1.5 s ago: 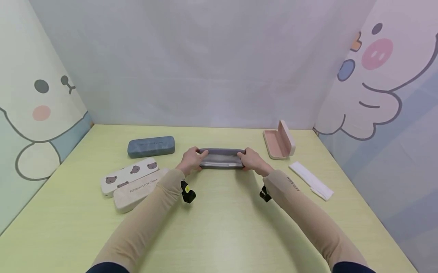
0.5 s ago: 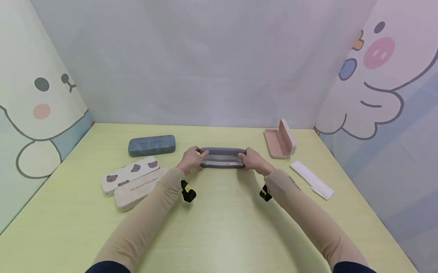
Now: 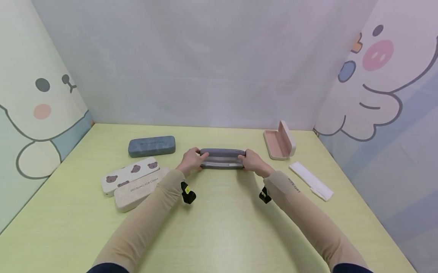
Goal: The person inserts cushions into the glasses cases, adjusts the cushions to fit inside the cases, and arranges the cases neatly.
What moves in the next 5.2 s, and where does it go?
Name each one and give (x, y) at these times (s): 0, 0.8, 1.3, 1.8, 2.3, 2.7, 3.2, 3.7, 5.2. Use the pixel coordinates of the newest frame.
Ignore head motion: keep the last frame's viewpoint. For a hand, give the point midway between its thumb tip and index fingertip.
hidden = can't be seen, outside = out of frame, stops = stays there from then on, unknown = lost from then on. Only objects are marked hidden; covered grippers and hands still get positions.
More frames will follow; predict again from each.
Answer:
dark gray glasses case: (222, 159) (222, 159) (223, 159) (221, 159) (220, 157) (215, 151) (210, 145) (208, 142) (211, 141)
left hand: (204, 154) (204, 154) (204, 155) (205, 160) (203, 159) (199, 155) (193, 147) (193, 144) (231, 121)
right hand: (241, 159) (240, 159) (241, 161) (241, 165) (239, 163) (232, 156) (227, 148) (226, 144) (260, 142)

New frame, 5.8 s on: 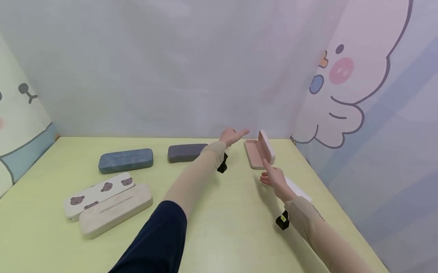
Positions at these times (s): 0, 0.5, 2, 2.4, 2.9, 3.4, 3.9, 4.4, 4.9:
pink glasses case: (260, 152) (260, 152) (256, 154) (253, 157) (245, 163) (237, 166) (229, 170) (217, 171) (214, 170)
left hand: (243, 131) (252, 133) (247, 137) (242, 143) (230, 149) (223, 156) (215, 158) (202, 162) (198, 163)
right hand: (267, 165) (271, 163) (269, 157) (269, 160) (261, 166) (255, 169) (249, 170) (239, 171) (236, 170)

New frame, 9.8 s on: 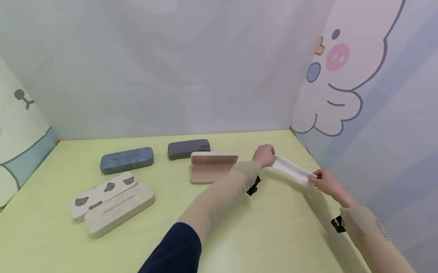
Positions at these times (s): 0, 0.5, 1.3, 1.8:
white cloth cushion: (293, 171) (286, 156) (263, 141) hidden
left hand: (276, 157) (269, 145) (244, 133) unknown
right hand: (313, 179) (306, 162) (284, 143) unknown

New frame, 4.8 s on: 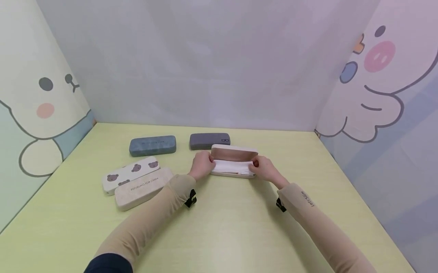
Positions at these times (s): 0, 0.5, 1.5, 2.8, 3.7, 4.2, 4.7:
left hand: (213, 164) (212, 163) (214, 155) stops

